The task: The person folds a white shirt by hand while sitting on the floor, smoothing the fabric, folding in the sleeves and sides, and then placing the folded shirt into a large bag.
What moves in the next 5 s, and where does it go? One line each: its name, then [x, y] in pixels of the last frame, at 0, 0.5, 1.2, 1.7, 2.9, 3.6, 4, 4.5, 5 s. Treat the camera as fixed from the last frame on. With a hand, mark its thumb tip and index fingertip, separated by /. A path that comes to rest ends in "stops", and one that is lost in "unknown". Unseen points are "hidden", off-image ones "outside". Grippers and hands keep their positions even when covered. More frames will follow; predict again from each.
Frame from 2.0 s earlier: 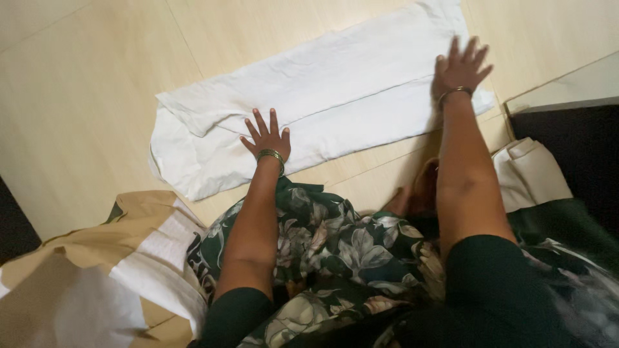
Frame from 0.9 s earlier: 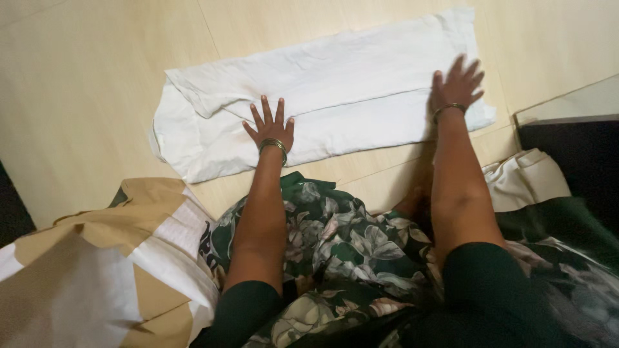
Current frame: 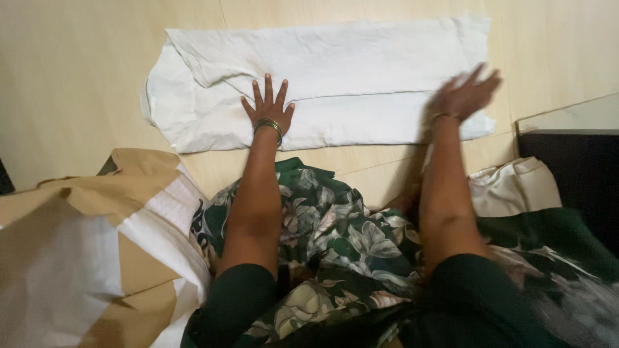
white shirt: [321, 85] [321, 85] [321, 85] [321, 85] [272, 87] [267, 86] stops
left hand: [293, 104]/[285, 80] [216, 106]/[182, 93] [173, 122]/[147, 121] [334, 114]/[329, 85] [326, 116]/[327, 93] [322, 125]/[326, 95] [320, 115]/[326, 93] [319, 115]/[324, 93] [322, 115]/[319, 89]
right hand: [459, 75]/[489, 67] [384, 94]/[393, 73] [348, 90]/[356, 71] [451, 85]/[480, 90] [328, 113]/[329, 98] [327, 127]/[332, 101] [320, 138]/[328, 106] [336, 105]/[344, 80] [372, 89]/[381, 77]

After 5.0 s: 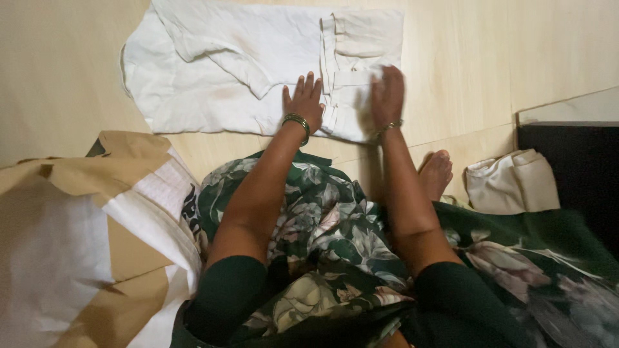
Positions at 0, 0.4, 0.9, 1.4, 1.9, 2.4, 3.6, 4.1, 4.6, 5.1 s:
white shirt: [265, 72] [265, 72] [299, 81] [283, 78] [266, 72] [270, 72] [265, 75] [271, 78] [309, 66] [309, 66]
left hand: [321, 105]/[319, 78] [346, 119]/[339, 88] [368, 130]/[362, 100] [332, 80]/[343, 71] [311, 76]/[313, 70] [303, 81]/[300, 67] [304, 81]/[298, 72] [323, 79]/[342, 75] [322, 99]/[316, 71] [320, 96]/[313, 69]
right hand: [374, 80]/[383, 68] [385, 90]/[400, 86] [422, 93]/[431, 86] [366, 96]/[374, 70] [302, 108]/[305, 90] [299, 120]/[309, 89] [325, 80]/[335, 52] [342, 90]/[352, 65] [449, 82]/[460, 69] [357, 91]/[375, 67]

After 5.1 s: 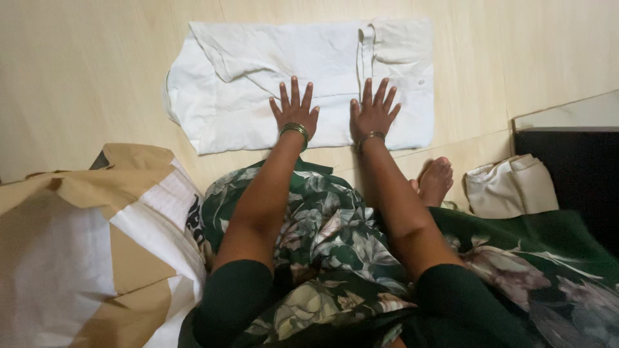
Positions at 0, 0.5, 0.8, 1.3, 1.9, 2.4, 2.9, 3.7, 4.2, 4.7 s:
left hand: [317, 108]/[310, 82] [310, 106]/[303, 80] [266, 104]/[249, 79] [250, 102]/[237, 77] [312, 116]/[308, 88] [314, 121]/[307, 91] [318, 128]/[314, 98] stops
right hand: [353, 102]/[370, 79] [363, 96]/[373, 69] [368, 103]/[375, 79] [373, 70]/[380, 45] [369, 55]/[374, 33] [353, 67]/[366, 41] [372, 48]/[377, 26] [364, 77]/[376, 54] [414, 83]/[434, 67] [412, 92]/[432, 82]

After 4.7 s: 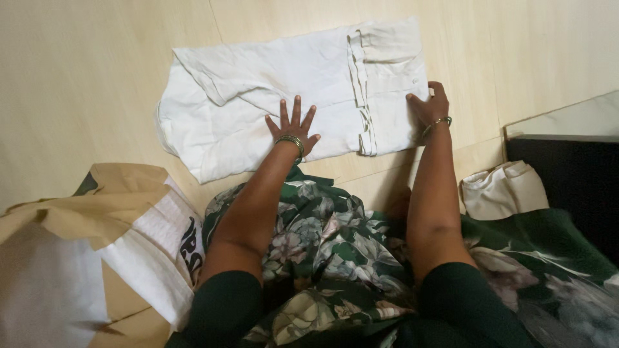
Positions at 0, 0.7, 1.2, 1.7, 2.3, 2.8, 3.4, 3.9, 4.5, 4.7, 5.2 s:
white shirt: [293, 100] [286, 101] [270, 102] [271, 102] [283, 102] [303, 100] stops
left hand: [319, 136]/[314, 106] [319, 136]/[314, 105] [319, 136]/[315, 104] [319, 137]/[314, 105] [319, 136]/[314, 105] [320, 136]/[314, 105] [318, 136]/[315, 105] [306, 136]/[306, 107] [310, 156]/[307, 130] [319, 169]/[316, 144] [317, 182]/[311, 160]
right hand: [410, 97]/[429, 87] [403, 96]/[407, 83] [356, 111]/[353, 93] [333, 126]/[334, 105] [414, 115]/[420, 99] [367, 110]/[384, 87] [362, 113]/[371, 90] [458, 45]/[448, 42] [523, 187]/[526, 171] [538, 217]/[541, 198] [544, 241]/[546, 212]

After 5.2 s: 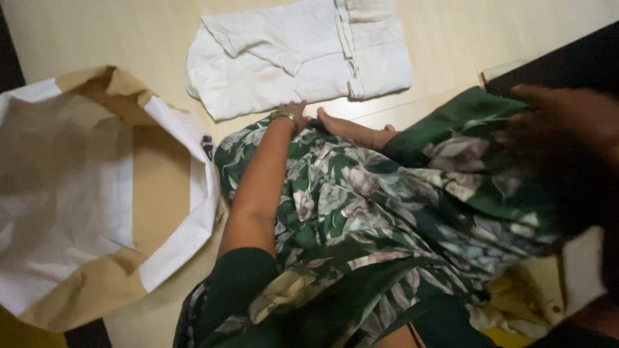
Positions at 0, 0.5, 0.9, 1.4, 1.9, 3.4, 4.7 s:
white shirt: [300, 56] [300, 56] [300, 56] [300, 56] [300, 56] [294, 64] [276, 63]
left hand: [309, 120]/[305, 103] [329, 94]/[318, 60] [321, 70]/[306, 31] [315, 86]/[301, 65] [307, 84]/[292, 63] [332, 69]/[328, 67] [312, 74]/[300, 72]
right hand: [511, 129]/[513, 107] [381, 98]/[391, 65] [340, 159]/[333, 149] [365, 98]/[373, 95] [361, 45]/[368, 23] [371, 55]/[372, 40] [320, 62]/[323, 37]

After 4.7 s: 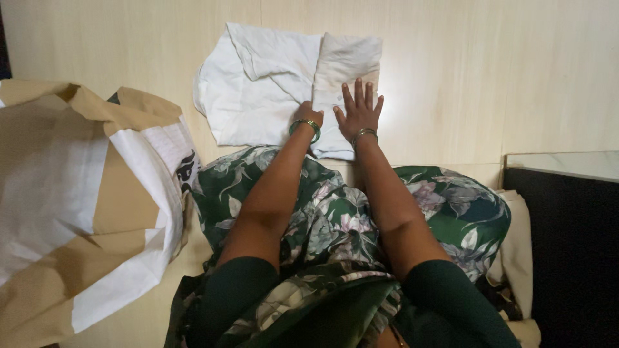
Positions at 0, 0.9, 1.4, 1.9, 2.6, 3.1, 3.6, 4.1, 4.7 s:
white shirt: [288, 92] [289, 87] [289, 88] [289, 88] [348, 83] [316, 80] [311, 78] [284, 70] [333, 81]
left hand: [323, 111]/[311, 105] [328, 119]/[309, 107] [331, 127]/[309, 112] [341, 144]/[325, 111] [373, 115]/[369, 96] [319, 78]/[319, 72] [307, 89]/[296, 71] [310, 81]/[298, 49] [325, 103]/[313, 75]
right hand: [336, 108]/[344, 83] [327, 70]/[332, 46] [327, 107]/[332, 82] [361, 100]/[381, 92] [408, 94]/[425, 85] [328, 98]/[332, 79] [325, 92]/[329, 80] [339, 81]/[345, 65] [402, 89]/[408, 69]

